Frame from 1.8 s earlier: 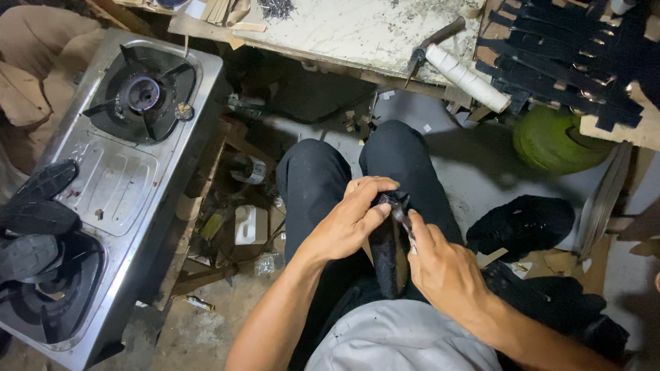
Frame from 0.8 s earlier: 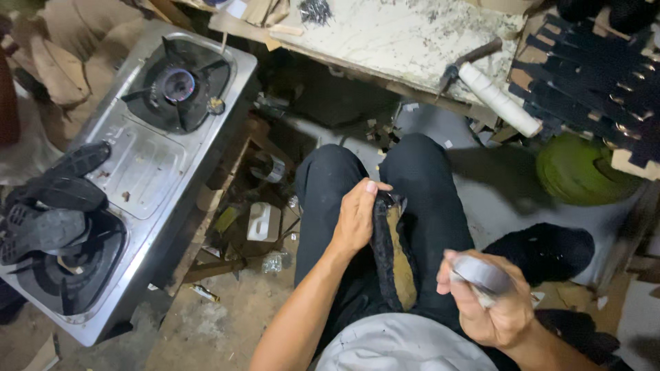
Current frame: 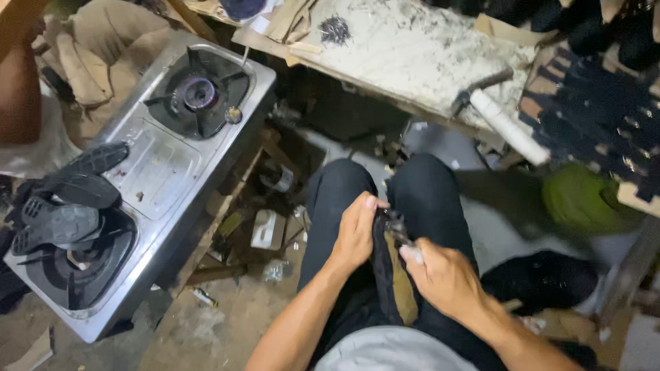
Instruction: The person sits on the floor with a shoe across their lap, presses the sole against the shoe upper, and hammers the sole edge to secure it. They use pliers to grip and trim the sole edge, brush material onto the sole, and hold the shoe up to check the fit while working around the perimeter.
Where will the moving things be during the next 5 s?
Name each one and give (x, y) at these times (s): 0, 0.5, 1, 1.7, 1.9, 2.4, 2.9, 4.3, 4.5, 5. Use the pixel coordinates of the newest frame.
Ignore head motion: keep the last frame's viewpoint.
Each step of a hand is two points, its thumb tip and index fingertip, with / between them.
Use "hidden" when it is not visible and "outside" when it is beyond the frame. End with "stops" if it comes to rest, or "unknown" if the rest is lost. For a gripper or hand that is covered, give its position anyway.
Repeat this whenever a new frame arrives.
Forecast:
black shoe on a wooden last: (394, 268) (354, 227) (364, 215) (364, 223) (361, 225) (367, 230) (367, 229) (390, 213) (387, 213) (394, 207)
pliers with white-wrapped handles: (406, 245) (377, 247) (387, 244) (368, 245) (363, 248) (370, 259) (368, 265) (435, 311) stops
hammer with white-wrapped handle: (499, 118) (499, 118) (499, 118) (499, 118) (499, 118) (499, 118) (499, 118) (499, 118) (499, 118) (490, 106)
left hand: (373, 201)/(387, 211) (335, 224)/(337, 204) (345, 231)/(346, 203) (342, 225)/(339, 198) (332, 229)/(325, 202) (343, 235)/(345, 213) (345, 243)/(347, 225) (338, 219)/(346, 210) (341, 218)/(346, 208) (343, 208)/(347, 198)
right hand: (409, 258)/(418, 257) (369, 258)/(375, 271) (383, 259)/(380, 257) (375, 253)/(366, 215) (370, 256)/(363, 219) (377, 276)/(370, 237) (375, 284)/(370, 245) (349, 237)/(344, 225) (352, 246)/(342, 225) (493, 128)/(495, 111)

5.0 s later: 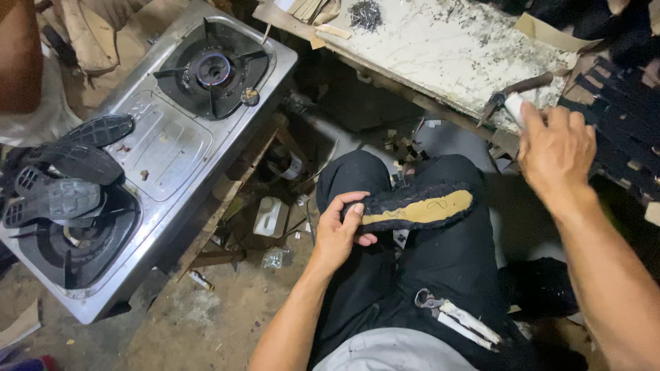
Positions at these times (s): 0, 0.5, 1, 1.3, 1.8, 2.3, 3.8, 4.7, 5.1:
hammer with white-wrapped handle: (522, 111) (451, 271) (414, 252) (413, 250) (414, 240) (407, 236) (481, 299) (502, 240) (538, 229)
left hand: (360, 205)/(364, 194) (356, 207)/(362, 197) (356, 208)/(363, 196) (376, 235)/(362, 195) (379, 232)/(366, 194) (380, 231)/(367, 186) (379, 237)/(360, 194) (398, 210)/(410, 180) (397, 215)/(409, 183)
right hand: (522, 135)/(527, 117) (425, 256)/(440, 231) (403, 262)/(405, 236) (402, 259)/(405, 232) (413, 263)/(416, 245) (414, 263)/(425, 229) (446, 290)/(449, 277) (483, 264)/(492, 251) (505, 249)/(508, 247)

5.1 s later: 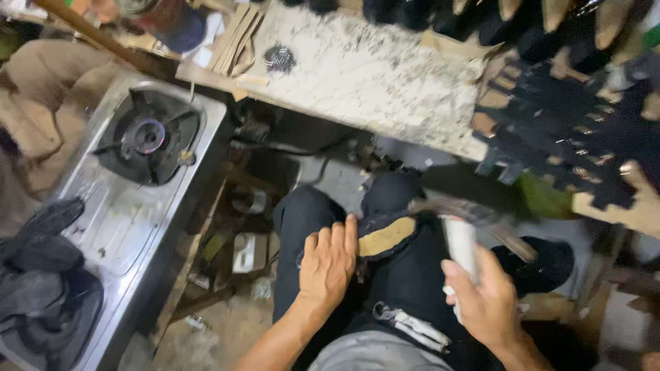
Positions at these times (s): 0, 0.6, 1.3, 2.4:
black shoe on a wooden last: (362, 243) (364, 243) (322, 198) (274, 223)
hammer with white-wrapped handle: (462, 247) (445, 246) (546, 324) (431, 152)
left hand: (345, 247)/(349, 214) (345, 247)/(348, 213) (305, 209)/(339, 206) (242, 208)/(287, 207)
right hand: (447, 263)/(453, 258) (449, 268)/(453, 260) (524, 274)/(542, 252) (399, 294)/(397, 261)

